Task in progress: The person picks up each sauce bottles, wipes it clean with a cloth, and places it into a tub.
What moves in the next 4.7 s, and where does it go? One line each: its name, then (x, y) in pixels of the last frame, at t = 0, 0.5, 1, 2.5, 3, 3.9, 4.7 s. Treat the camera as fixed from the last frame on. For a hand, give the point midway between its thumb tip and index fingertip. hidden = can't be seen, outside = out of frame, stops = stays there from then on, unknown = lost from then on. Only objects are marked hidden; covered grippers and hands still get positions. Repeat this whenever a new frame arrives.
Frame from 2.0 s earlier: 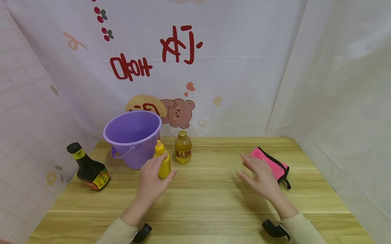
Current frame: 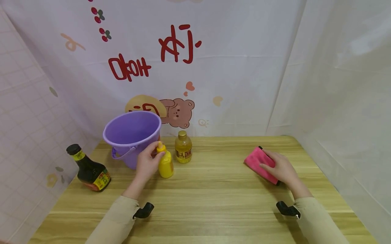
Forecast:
yellow squeeze bottle: (166, 163) (188, 164) (203, 165) (208, 165) stops
pink cloth with black trim: (265, 166) (264, 166) (264, 166) (264, 166) (264, 167) (235, 160) (229, 168)
left hand: (164, 148) (188, 148) (205, 149) (212, 150) stops
right hand: (263, 158) (260, 157) (259, 158) (254, 162) (257, 159) (229, 154) (222, 162)

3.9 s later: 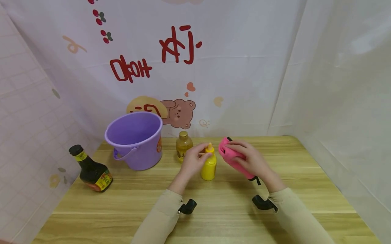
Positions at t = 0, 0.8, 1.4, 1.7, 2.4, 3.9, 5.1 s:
pink cloth with black trim: (236, 160) (230, 168) (232, 175) (232, 178) (233, 177) (230, 167) (231, 179)
right hand: (230, 154) (223, 162) (225, 170) (224, 175) (226, 176) (224, 162) (224, 175)

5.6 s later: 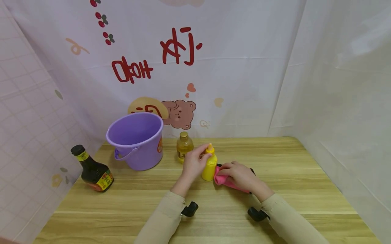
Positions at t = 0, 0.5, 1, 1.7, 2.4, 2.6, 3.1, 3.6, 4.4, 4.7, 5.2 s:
pink cloth with black trim: (232, 180) (233, 179) (239, 173) (235, 161) (228, 162) (227, 164) (230, 169) (229, 177) (233, 167) (230, 158) (227, 162)
right hand: (222, 177) (227, 175) (235, 168) (231, 156) (221, 156) (221, 159) (222, 164) (220, 176) (228, 162) (226, 153) (222, 157)

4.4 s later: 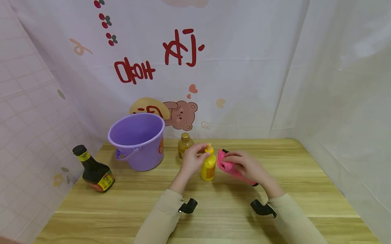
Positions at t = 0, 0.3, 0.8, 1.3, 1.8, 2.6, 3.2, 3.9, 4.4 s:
pink cloth with black trim: (235, 169) (232, 160) (229, 163) (228, 166) (230, 171) (231, 177) (231, 180) (238, 173) (238, 170)
right hand: (230, 164) (228, 154) (223, 158) (222, 162) (224, 165) (223, 173) (220, 178) (233, 168) (233, 165)

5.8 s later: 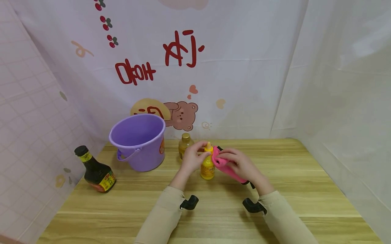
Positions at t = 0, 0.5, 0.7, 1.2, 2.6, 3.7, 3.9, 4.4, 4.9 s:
pink cloth with black trim: (229, 166) (231, 171) (231, 172) (230, 177) (228, 165) (230, 177) (230, 178) (236, 173) (236, 168)
right hand: (223, 161) (225, 164) (225, 167) (224, 173) (223, 159) (223, 172) (222, 175) (230, 167) (231, 163)

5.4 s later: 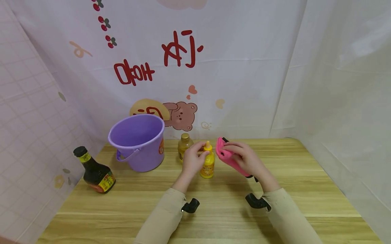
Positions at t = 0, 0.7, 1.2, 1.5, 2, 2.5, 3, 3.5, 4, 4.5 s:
pink cloth with black trim: (232, 159) (226, 164) (228, 168) (229, 171) (228, 177) (226, 171) (225, 157) (223, 160) (222, 163) (223, 164)
right hand: (228, 152) (221, 159) (222, 163) (222, 167) (221, 174) (222, 171) (219, 157) (217, 161) (218, 165) (218, 166)

